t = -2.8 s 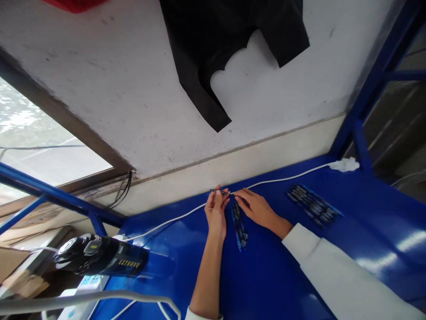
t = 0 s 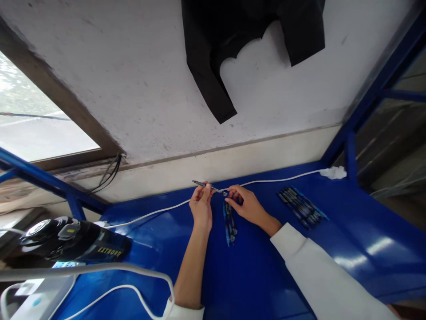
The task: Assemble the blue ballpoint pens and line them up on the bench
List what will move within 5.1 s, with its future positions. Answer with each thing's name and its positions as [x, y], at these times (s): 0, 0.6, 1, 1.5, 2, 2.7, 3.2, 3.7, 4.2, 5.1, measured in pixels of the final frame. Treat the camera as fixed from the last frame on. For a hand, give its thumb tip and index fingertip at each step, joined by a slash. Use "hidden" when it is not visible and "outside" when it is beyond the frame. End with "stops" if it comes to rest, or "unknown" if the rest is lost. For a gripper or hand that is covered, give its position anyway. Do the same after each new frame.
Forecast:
blue ballpoint pen: [208, 187] [213, 187] [216, 188] [217, 189] [218, 189] [218, 188] [219, 188] [218, 189] [218, 189] [228, 186]
left hand: [210, 186]/[207, 185] [214, 186]/[213, 189] [214, 186]/[213, 189] [214, 187]/[213, 188] [215, 187]/[214, 189] [215, 188]/[214, 187] [215, 188]/[214, 186] [215, 188]/[214, 186] [216, 187]/[216, 187] [216, 186]/[220, 182]
right hand: [227, 199]/[227, 193] [232, 192]/[230, 194] [231, 192]/[231, 191] [229, 194]/[231, 192] [230, 193]/[232, 191] [229, 194]/[230, 191] [230, 193]/[230, 195] [229, 193]/[229, 195] [231, 189]/[233, 202] [240, 182]/[240, 188]

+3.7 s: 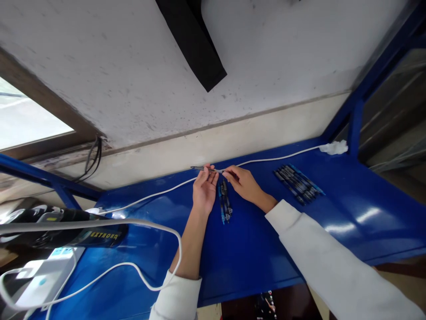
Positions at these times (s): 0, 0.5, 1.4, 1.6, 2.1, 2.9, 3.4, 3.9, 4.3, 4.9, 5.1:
blue ballpoint pen: [212, 170] [212, 170] [221, 166] [246, 167] [259, 171] [251, 168] [240, 187] [231, 198] [232, 200] [234, 203] [234, 203]
left hand: [208, 169]/[207, 167] [209, 168]/[209, 168] [208, 167]/[214, 163] [190, 167]/[207, 162] [190, 168]/[206, 166] [191, 167]/[205, 166] [198, 166]/[209, 167] [225, 173]/[226, 169] [234, 180]/[232, 174] [236, 181]/[234, 179] [231, 178]/[233, 176]
right hand: [224, 174]/[224, 176] [225, 169]/[228, 183] [234, 161]/[235, 168] [252, 148]/[250, 154] [269, 153]/[271, 164] [257, 150]/[261, 159] [234, 199]/[230, 185] [231, 216]/[226, 197] [233, 214]/[230, 201] [288, 190]/[293, 193] [294, 191]/[295, 191]

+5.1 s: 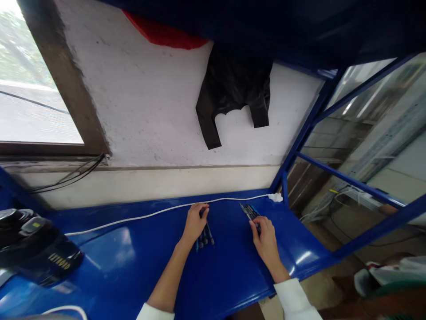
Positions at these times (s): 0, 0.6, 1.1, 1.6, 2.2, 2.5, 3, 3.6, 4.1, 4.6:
blue ballpoint pen: [252, 219] [251, 221] [207, 197] [202, 200] stops
left hand: [209, 209]/[210, 207] [205, 214]/[211, 207] [208, 205]/[209, 202] [201, 199]/[203, 195] [201, 198]/[201, 201] stops
right hand: [251, 223]/[252, 224] [251, 221]/[250, 222] [209, 197]/[209, 205] [204, 204]/[204, 212] [204, 206]/[201, 208] stops

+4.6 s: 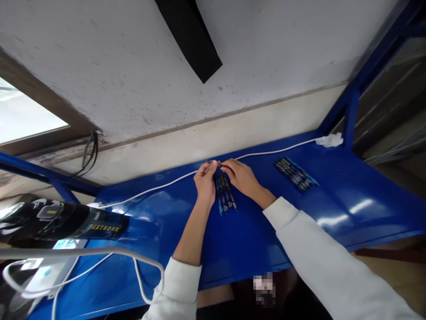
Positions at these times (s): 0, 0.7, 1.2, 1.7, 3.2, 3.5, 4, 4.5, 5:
blue ballpoint pen: [217, 164] [212, 164] [203, 162] [203, 162] [208, 161] [213, 162] [215, 162] stops
left hand: [217, 163]/[214, 166] [208, 161]/[207, 166] [190, 161]/[192, 160] [193, 161]/[194, 159] [201, 160]/[199, 156] [208, 161]/[205, 155] [213, 162]/[210, 156] [216, 162]/[215, 159] [214, 162]/[214, 158]

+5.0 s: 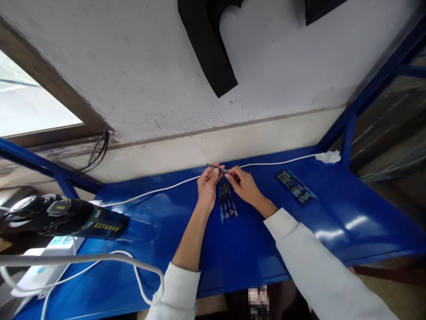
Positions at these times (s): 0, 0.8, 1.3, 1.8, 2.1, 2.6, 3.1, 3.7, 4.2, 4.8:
blue ballpoint pen: [222, 171] [222, 170] [222, 171] [221, 170] [222, 170] [223, 172] [245, 161] [255, 178] [255, 178] [247, 194]
left hand: [220, 170]/[219, 165] [220, 169]/[219, 166] [218, 169]/[217, 166] [218, 169]/[218, 166] [219, 169]/[219, 165] [222, 170]/[221, 166] [202, 164]/[215, 166] [200, 165]/[212, 167] [201, 165]/[214, 167] [213, 166]/[220, 169]
right hand: [226, 175]/[228, 178] [227, 176]/[227, 178] [225, 177]/[227, 177] [227, 173]/[227, 182] [229, 170]/[228, 183] [230, 169]/[228, 182] [252, 155]/[251, 160] [265, 160]/[267, 171] [266, 157]/[267, 170] [261, 173]/[245, 174]

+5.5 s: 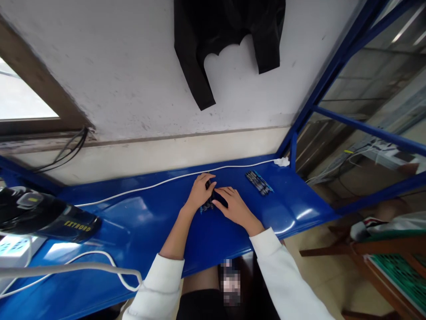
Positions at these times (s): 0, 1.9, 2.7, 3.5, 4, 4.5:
blue ballpoint pen: hidden [254, 185] [239, 180] [207, 173] [214, 177] [212, 177]
left hand: [218, 184]/[216, 178] [259, 191]/[261, 184] [240, 181]/[241, 180] [209, 177]/[211, 173] [211, 180]/[216, 174] [213, 176]/[212, 170]

